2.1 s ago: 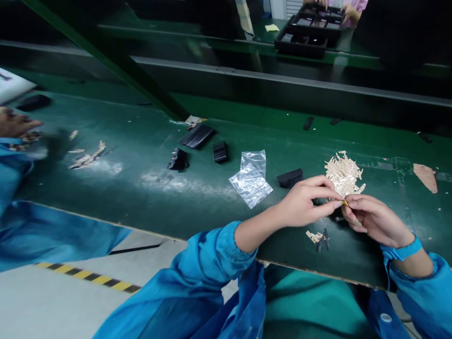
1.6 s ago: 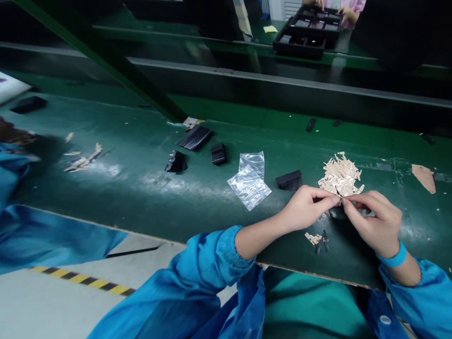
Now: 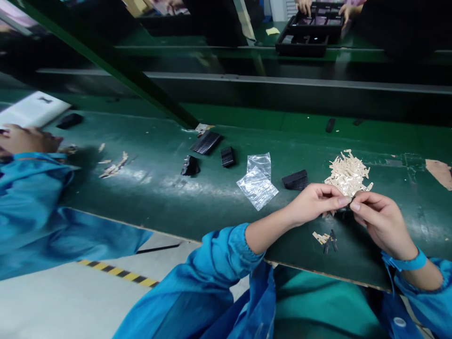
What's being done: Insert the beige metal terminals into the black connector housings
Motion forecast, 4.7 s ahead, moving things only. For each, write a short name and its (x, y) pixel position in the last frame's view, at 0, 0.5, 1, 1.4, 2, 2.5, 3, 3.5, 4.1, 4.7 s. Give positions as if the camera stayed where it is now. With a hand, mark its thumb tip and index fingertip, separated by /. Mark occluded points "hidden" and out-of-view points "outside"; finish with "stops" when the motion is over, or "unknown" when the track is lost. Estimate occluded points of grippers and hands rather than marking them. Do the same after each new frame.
black rectangular plastic housing: hidden hidden (292, 162) (343, 196) (343, 200) stops
left hand: (354, 203)/(343, 207) (340, 186)/(329, 195) (300, 164)/(298, 167) (350, 211)/(348, 180) (347, 214)/(349, 187) stops
right hand: (350, 204)/(353, 208) (351, 202)/(352, 210) (352, 200)/(352, 206) (353, 195)/(356, 200) (350, 197)/(358, 202) (351, 195)/(357, 202) (351, 195)/(356, 202) (350, 196)/(357, 202) (348, 198)/(352, 200) (346, 200)/(352, 209)

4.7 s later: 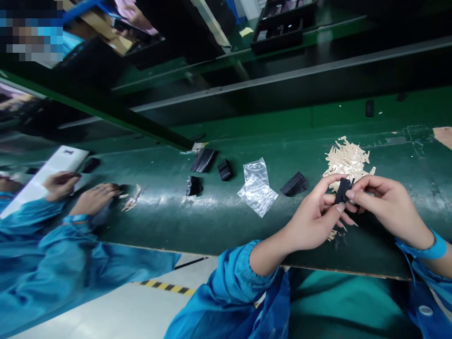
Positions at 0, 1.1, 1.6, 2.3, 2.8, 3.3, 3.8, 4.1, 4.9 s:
black rectangular plastic housing: (343, 192) (345, 193) (346, 198) (354, 198) (354, 202) (353, 211) (347, 116) (347, 116) hidden
small black and gold flex connector: hidden hidden hidden hidden hidden hidden hidden (343, 222) (341, 193)
left hand: (351, 207)/(346, 178) (352, 207)/(350, 178) (344, 201)/(357, 180) (345, 203)/(358, 198) (346, 207)/(359, 203) (347, 206)/(353, 194) (341, 214)/(340, 210) (339, 246)/(325, 229) (341, 188)/(340, 195)
right hand: (344, 193)/(353, 201) (343, 197)/(355, 206) (346, 197)/(355, 206) (361, 190)/(367, 192) (361, 197)/(369, 200) (351, 202)/(362, 213) (357, 167)/(365, 171) (348, 231)/(349, 229) (344, 203)/(346, 203)

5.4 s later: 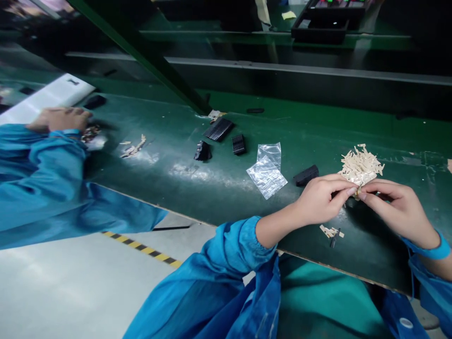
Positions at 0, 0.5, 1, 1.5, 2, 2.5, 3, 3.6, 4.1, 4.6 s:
left hand: (355, 191)/(361, 193) (352, 191)/(358, 194) (358, 202)/(361, 198) (356, 198)/(357, 199) (353, 199)/(356, 200) (351, 185)/(350, 186) (363, 201)/(359, 199) (365, 199)/(363, 198) (369, 201)/(364, 199) (368, 193)/(354, 202)
right hand: (359, 194)/(358, 199) (360, 197)/(357, 202) (366, 199)/(369, 210) (366, 198)/(366, 206) (360, 197)/(356, 203) (359, 191)/(361, 187) (361, 195)/(366, 200) (362, 190)/(365, 191) (366, 190)/(368, 192) (361, 197)/(361, 204)

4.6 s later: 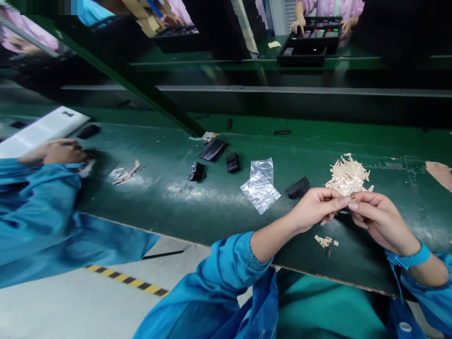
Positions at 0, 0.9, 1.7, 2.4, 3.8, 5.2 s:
black rectangular plastic housing: hidden (296, 170) (341, 201) (342, 202) (341, 200) (344, 198)
left hand: (352, 200)/(344, 210) (302, 174)/(300, 178) (343, 217)/(346, 184) (339, 218)/(348, 187) (340, 218)/(347, 187) (343, 211)/(348, 186)

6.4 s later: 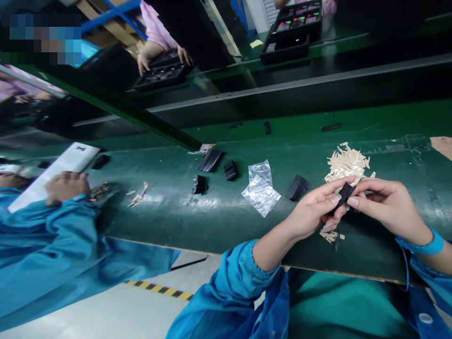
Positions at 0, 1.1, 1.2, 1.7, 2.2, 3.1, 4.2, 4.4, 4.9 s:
black rectangular plastic housing: (344, 195) (349, 200) (349, 201) (342, 188) (393, 117) stops
small black and gold flex connector: (335, 244) (335, 244) (335, 244) (335, 244) (337, 232) (341, 209) (345, 195) (349, 197) (345, 195)
left hand: (346, 197)/(354, 177) (349, 204)/(355, 181) (349, 206)/(355, 181) (340, 194)/(332, 163) (337, 235)/(329, 231) (343, 200)/(342, 208) (340, 194)/(343, 194) (338, 193)/(337, 196) (343, 199)/(347, 199)
right hand: (346, 201)/(348, 201) (357, 191)/(362, 197) (353, 196)/(361, 199) (354, 185)/(349, 181) (350, 220)/(348, 214) (344, 213)/(345, 212) (354, 200)/(350, 205) (356, 199)/(357, 208) (356, 195)/(354, 196)

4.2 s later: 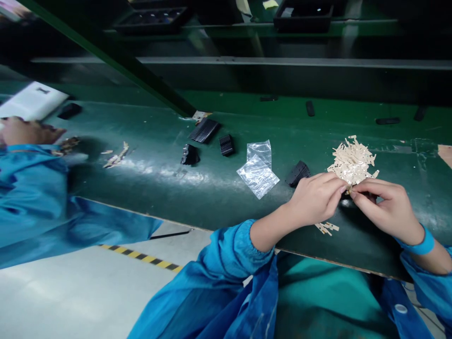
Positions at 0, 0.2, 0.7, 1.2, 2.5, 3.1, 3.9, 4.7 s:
small black and gold flex connector: (349, 189) (353, 191) (350, 189) (350, 195) (350, 187) (351, 193) (357, 188) (358, 192)
left hand: (342, 187)/(344, 188) (340, 186)/(337, 190) (345, 193)/(348, 194) (346, 196)/(349, 197) (343, 188)/(342, 189) (353, 200)/(352, 199) (356, 198)/(355, 198) (361, 192)/(347, 201)
right hand: (355, 195)/(351, 200) (358, 195)/(357, 204) (358, 190)/(356, 192) (355, 194)/(350, 197) (351, 193)/(350, 185) (351, 193)/(354, 194) (355, 188)/(358, 190) (355, 193)/(356, 203)

